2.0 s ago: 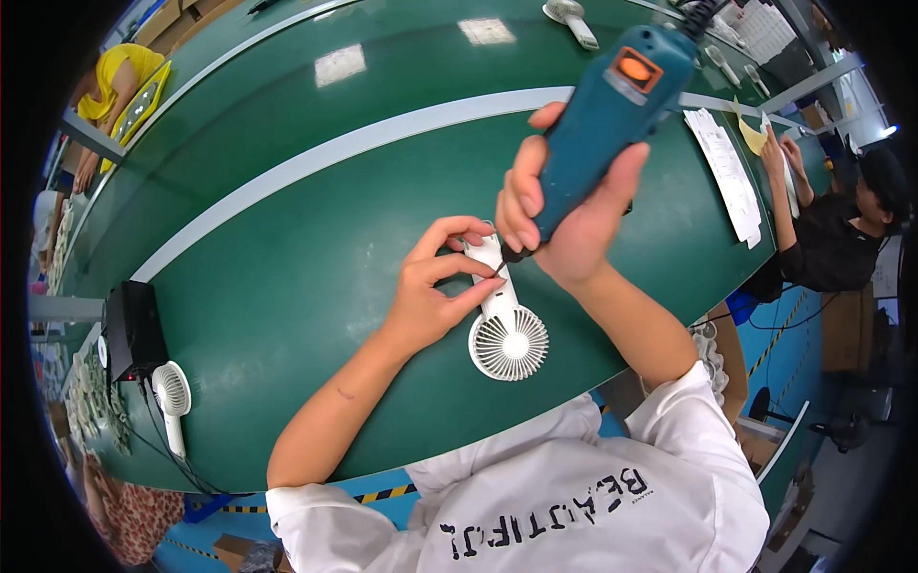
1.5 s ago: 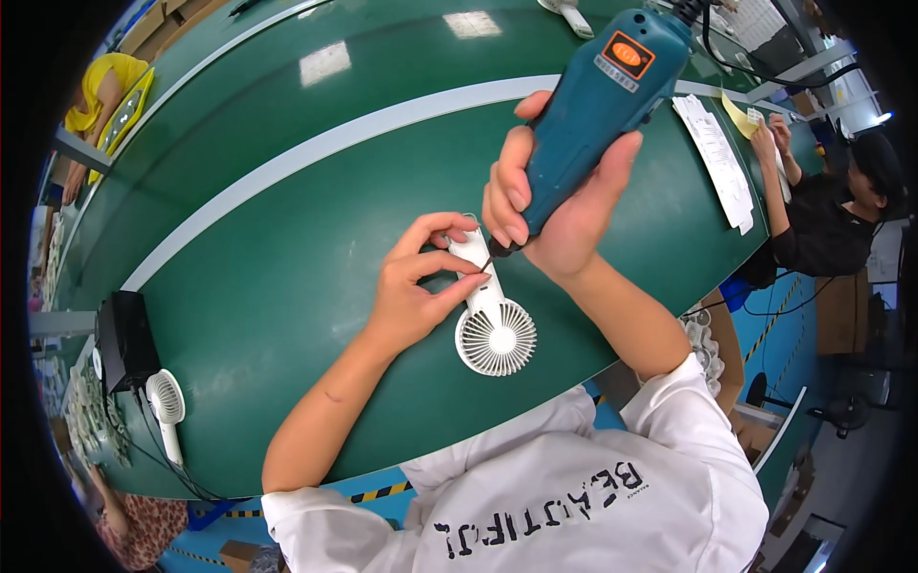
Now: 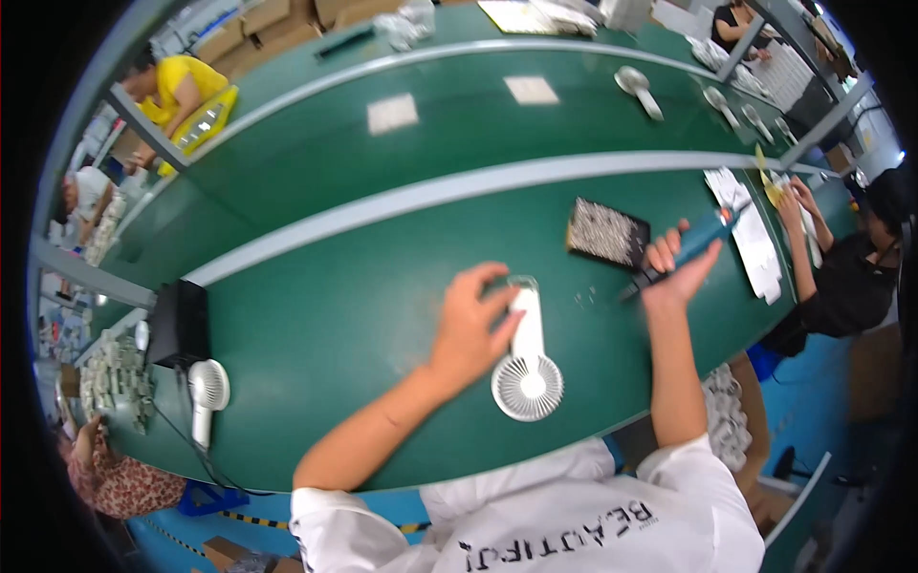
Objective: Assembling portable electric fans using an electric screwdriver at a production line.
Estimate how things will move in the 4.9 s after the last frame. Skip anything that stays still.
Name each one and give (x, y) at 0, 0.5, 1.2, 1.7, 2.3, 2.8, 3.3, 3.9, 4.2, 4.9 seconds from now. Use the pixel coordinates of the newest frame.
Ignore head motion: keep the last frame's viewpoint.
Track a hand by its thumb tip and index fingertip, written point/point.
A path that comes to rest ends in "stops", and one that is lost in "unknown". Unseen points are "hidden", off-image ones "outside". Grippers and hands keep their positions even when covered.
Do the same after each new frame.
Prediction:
teal electric screwdriver: (691, 245) (661, 245) (678, 254) (703, 257) (707, 248) (713, 243) (701, 250) (689, 240) (687, 237) (689, 279)
white handheld fan: (526, 358) (498, 346) (441, 132) stops
left hand: (519, 321)/(514, 296) (523, 303)/(533, 255) unknown
right hand: (718, 237)/(683, 221) (682, 236)/(652, 229) (697, 242)/(676, 232) (720, 244)/(702, 233) (705, 236)/(686, 228) (723, 242)/(697, 233) (712, 236)/(699, 221) (694, 221)/(676, 219) (687, 243)/(683, 243) (669, 406)/(674, 395)

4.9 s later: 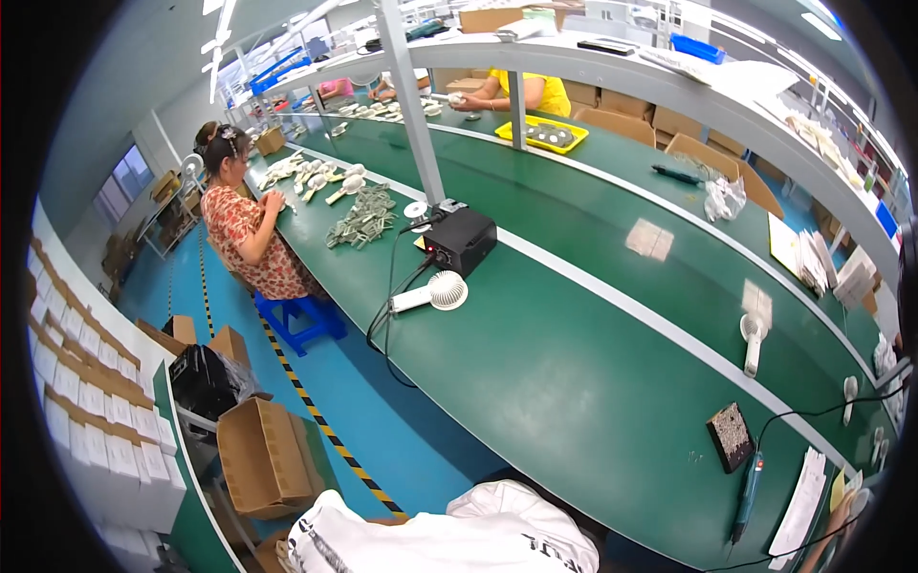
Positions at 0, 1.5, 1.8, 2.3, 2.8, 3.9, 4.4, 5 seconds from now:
left hand: (422, 498)/(415, 499) (487, 423)/(481, 424) (502, 431)/(497, 433) (543, 487)/(538, 490) outside outside outside (572, 434)/(555, 428)
right hand: (670, 564)/(676, 563) outside outside (718, 547)/(711, 554) (645, 478)/(650, 478) (259, 451)/(266, 455) (692, 481)/(694, 507) outside

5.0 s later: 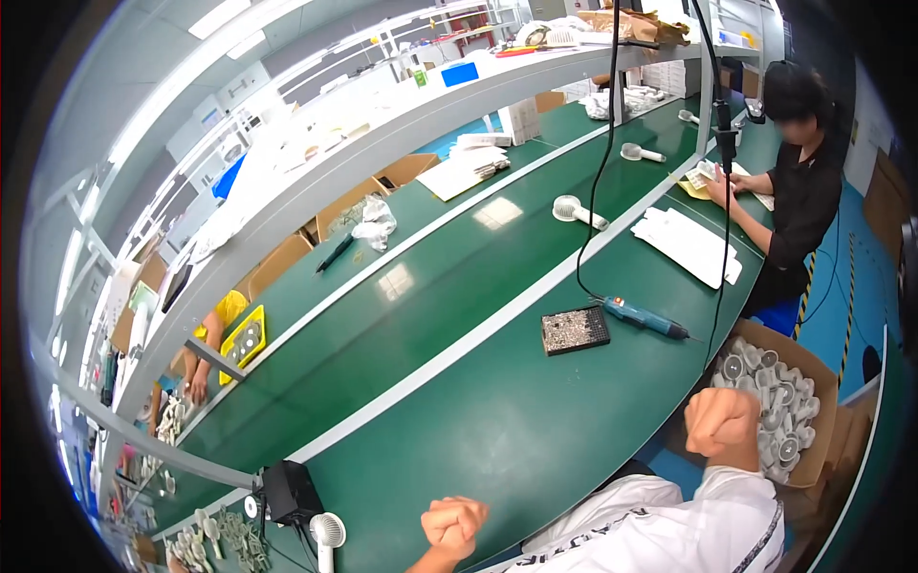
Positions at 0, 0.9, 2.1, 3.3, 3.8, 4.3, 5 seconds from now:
left hand: (474, 522)/(461, 535) (398, 566)/(386, 571) (487, 456)/(489, 432) outside outside outside outside
right hand: (706, 446)/(732, 442) (782, 555)/(788, 546) unknown

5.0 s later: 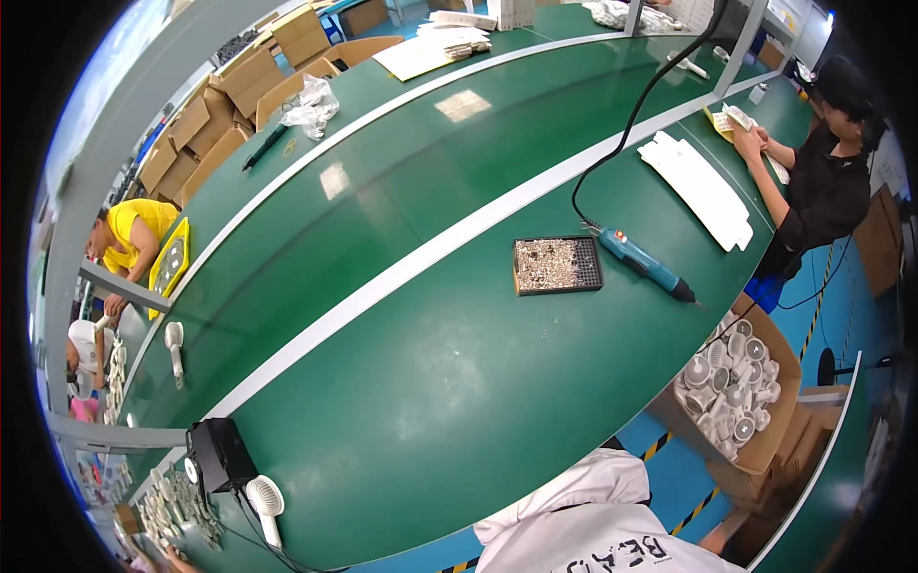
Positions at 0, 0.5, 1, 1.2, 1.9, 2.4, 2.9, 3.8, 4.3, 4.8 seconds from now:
teal electric screwdriver: (645, 265) (645, 265) (645, 265) (645, 265) (645, 265) (645, 265) (645, 265) (659, 228) (647, 244) (631, 237)
white handheld fan: (175, 348) (175, 348) (175, 348) (175, 348) (175, 348) (175, 348) (175, 348) (175, 348) (175, 348) (218, 355)
bunch of small screws: hidden hidden hidden (542, 266) (528, 329) (517, 337) hidden hidden (508, 366) (508, 366)
left hand: (451, 565)/(441, 558) (509, 564)/(503, 553) (466, 389)/(473, 393) (417, 329)/(427, 329) (438, 328)/(448, 328) (441, 328)/(450, 329) (551, 372)/(538, 321) (531, 376)/(518, 320) (230, 322)/(201, 346) (259, 324)/(255, 325)
right hand: (711, 467)/(704, 472) (554, 269)/(555, 240) (533, 282)/(528, 260) (542, 274)/(542, 266) (527, 323)/(530, 320) (522, 344)/(513, 330) (598, 298)/(591, 294) (673, 225)/(657, 224) (680, 236)/(661, 235) (675, 230)/(654, 231)

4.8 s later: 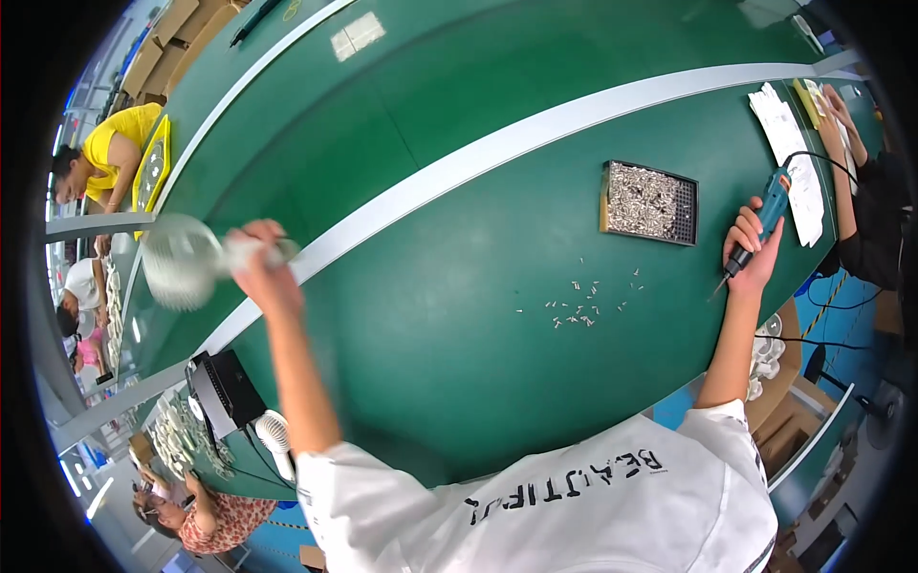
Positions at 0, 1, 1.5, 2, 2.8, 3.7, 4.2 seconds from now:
teal electric screwdriver: (760, 222) (625, 320) (628, 302) (544, 437) (510, 433) (636, 342) (645, 366)
white handheld fan: (208, 259) (483, 431) (493, 428) (501, 422) (506, 416) (515, 403) (518, 405)
left hand: (252, 235)/(248, 234) (478, 364)/(490, 342) (516, 368)/(492, 336) (521, 380)/(513, 373) (513, 359)/(493, 348) (518, 349)/(504, 339) (536, 368)/(527, 365)
right hand: (779, 216)/(761, 207) (637, 348)/(599, 268) (713, 306)/(639, 237) (605, 440)/(541, 368) (551, 458)/(510, 362) (667, 364)/(637, 267) (721, 361)/(648, 287)

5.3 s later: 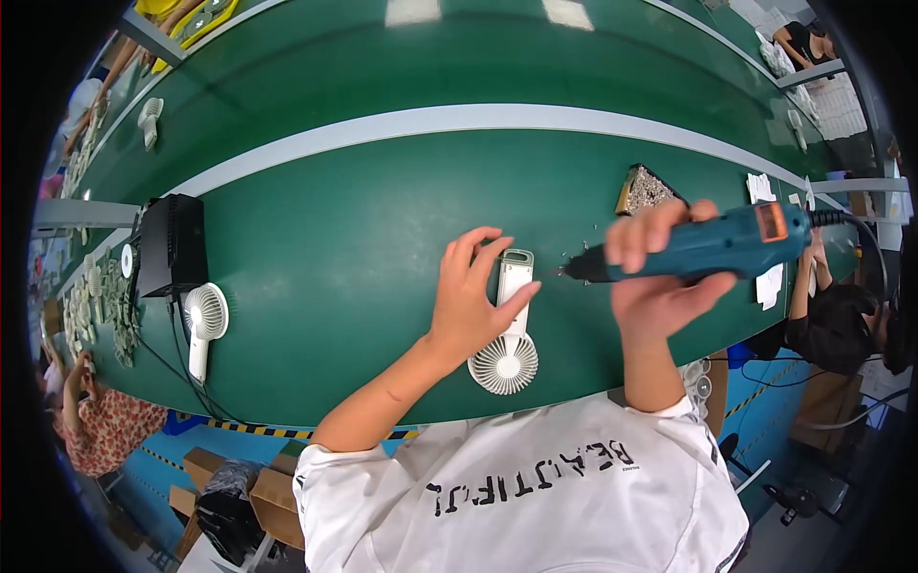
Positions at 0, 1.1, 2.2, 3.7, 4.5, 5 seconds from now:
teal electric screwdriver: (696, 246) (661, 320) (653, 308) (683, 256) (686, 230) (687, 236)
white handheld fan: (508, 337) (615, 70) stops
white handheld fan: (149, 120) (149, 120) (149, 120) (540, 311) (533, 312) (532, 313)
left hand: (527, 286)/(511, 248) (466, 106)/(476, 70) (177, 94)/(170, 96) (536, 264)/(532, 233) (542, 266)/(540, 243) (543, 267)/(540, 248)
right hand: (720, 282)/(687, 212) (680, 316)/(667, 290) (667, 313)/(651, 289) (708, 316)/(668, 227) (717, 287)/(679, 203) (720, 275)/(675, 200)

